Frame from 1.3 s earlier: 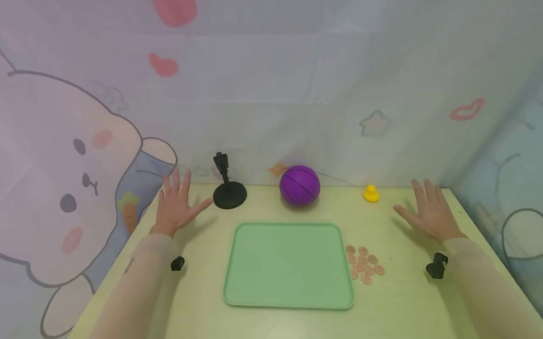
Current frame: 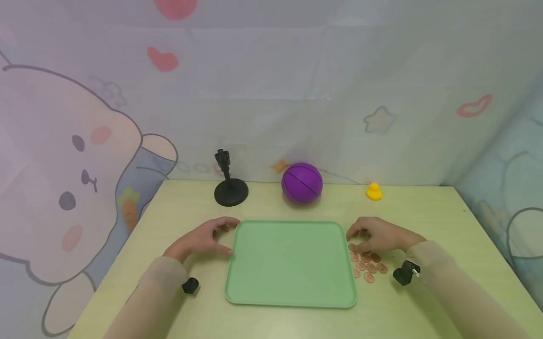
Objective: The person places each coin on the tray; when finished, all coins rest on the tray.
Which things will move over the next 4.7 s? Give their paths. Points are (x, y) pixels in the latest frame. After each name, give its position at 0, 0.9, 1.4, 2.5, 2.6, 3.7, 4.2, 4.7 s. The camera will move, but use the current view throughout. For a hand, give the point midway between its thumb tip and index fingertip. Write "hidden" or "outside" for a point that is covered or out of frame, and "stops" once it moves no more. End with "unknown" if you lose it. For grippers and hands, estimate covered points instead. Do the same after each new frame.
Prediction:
left hand: (237, 233) (233, 252) stops

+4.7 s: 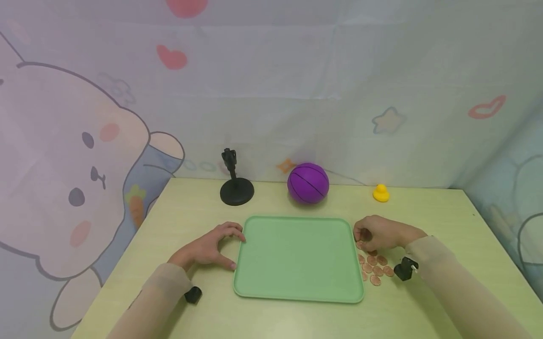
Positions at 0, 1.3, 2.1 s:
copper coin: (360, 244) (357, 231) (319, 231)
right hand: (354, 241) (346, 226) (314, 227)

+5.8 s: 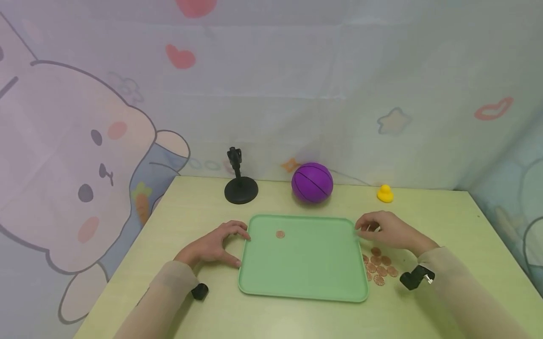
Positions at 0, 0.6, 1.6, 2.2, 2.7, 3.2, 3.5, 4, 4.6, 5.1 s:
right hand: (350, 229) (364, 246) (366, 246) (365, 245) (365, 245) (368, 246) (365, 242) stops

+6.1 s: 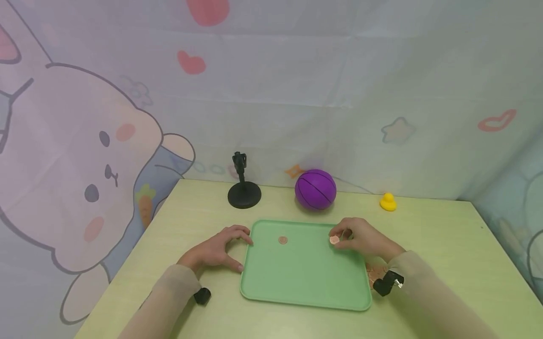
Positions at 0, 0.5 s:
copper coin: (334, 240) (313, 238)
right hand: (327, 236) (307, 235)

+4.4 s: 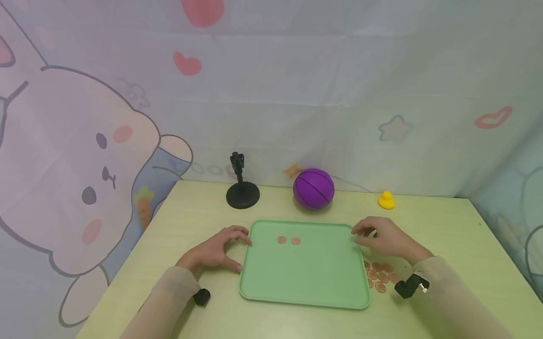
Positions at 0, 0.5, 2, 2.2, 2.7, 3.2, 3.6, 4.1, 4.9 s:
copper coin: (367, 265) (367, 265) (367, 259) (367, 258) (367, 258) (368, 253) (369, 251) stops
right hand: (347, 233) (356, 249) (356, 252) (356, 252) (358, 252) (360, 249) stops

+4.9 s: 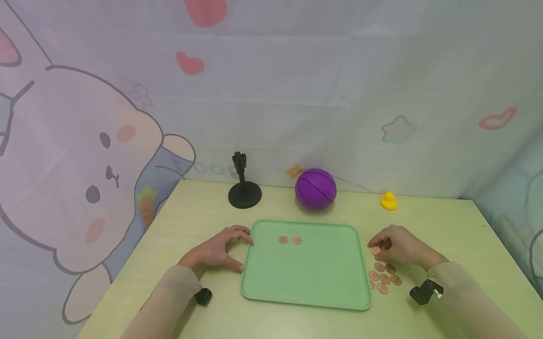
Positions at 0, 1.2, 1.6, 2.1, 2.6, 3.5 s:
copper coin: (375, 250) (353, 233) (333, 234) (318, 238) (311, 241) (311, 242)
right hand: (363, 248) (343, 231) (325, 231) (311, 234) (305, 238) (305, 237)

